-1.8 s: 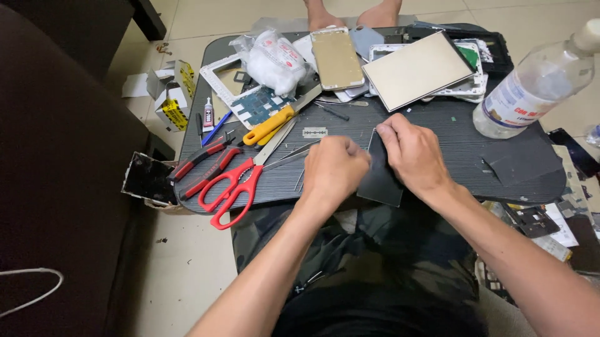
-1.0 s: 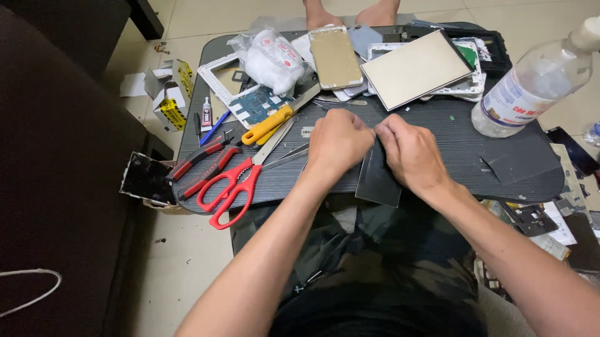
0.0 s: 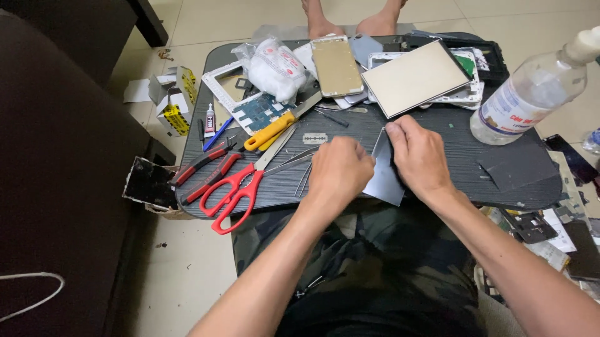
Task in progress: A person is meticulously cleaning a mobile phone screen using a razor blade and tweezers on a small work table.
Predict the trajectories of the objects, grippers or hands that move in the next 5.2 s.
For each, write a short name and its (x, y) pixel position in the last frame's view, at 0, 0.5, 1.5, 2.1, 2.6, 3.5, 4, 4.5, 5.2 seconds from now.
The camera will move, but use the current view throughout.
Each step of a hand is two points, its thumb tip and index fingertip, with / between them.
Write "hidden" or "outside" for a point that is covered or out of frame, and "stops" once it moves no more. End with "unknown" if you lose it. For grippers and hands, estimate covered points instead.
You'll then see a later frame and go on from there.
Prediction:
black phone screen panel: (384, 173) (384, 174) (383, 179) (384, 178) (387, 160) (387, 160) (384, 162) (382, 163) (379, 162)
left hand: (364, 161)/(364, 170) (361, 174)/(360, 177) (374, 152)/(369, 148) (363, 179)/(357, 162) (361, 160)/(359, 152) (405, 183)/(376, 155) (423, 194)/(405, 159) (406, 178)/(393, 149) (388, 187)/(370, 157)
right hand: (392, 124)/(390, 137) (387, 126)/(389, 140) (386, 129)/(383, 144) (382, 131)/(381, 141) (403, 134)/(404, 137) (414, 137)/(397, 139) (433, 122)/(393, 140) (432, 123)/(391, 143) (428, 124)/(390, 142)

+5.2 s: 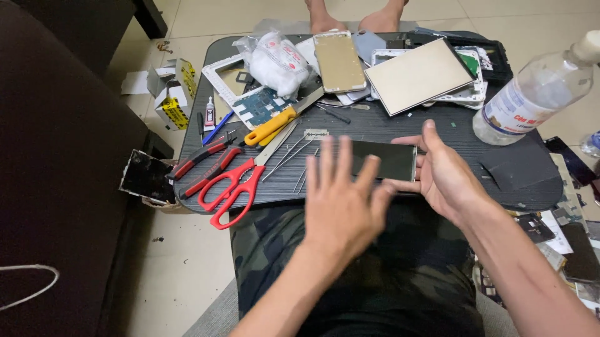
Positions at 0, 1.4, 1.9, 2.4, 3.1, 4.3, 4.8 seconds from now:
black phone screen panel: (382, 161) (385, 147) (382, 147) (379, 146) (377, 150) (405, 144) (398, 147)
small straight metal tweezers: (303, 176) (297, 178) (315, 166) stops
left hand: (391, 186)/(373, 155) (382, 176)/(361, 155) (408, 186)/(383, 157) (418, 182)/(394, 154) (383, 165)/(347, 151) (297, 133)/(301, 127) (298, 138)/(297, 133)
right hand: (433, 123)/(393, 141) (428, 115)/(399, 132) (432, 113)/(402, 133) (436, 117)/(400, 126) (400, 146)/(396, 128) (409, 121)/(405, 124) (403, 125)/(398, 125)

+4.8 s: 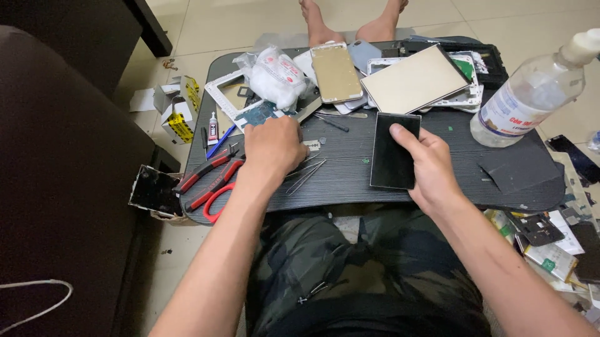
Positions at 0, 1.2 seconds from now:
left hand: (295, 147)/(294, 143) (307, 151)/(311, 138)

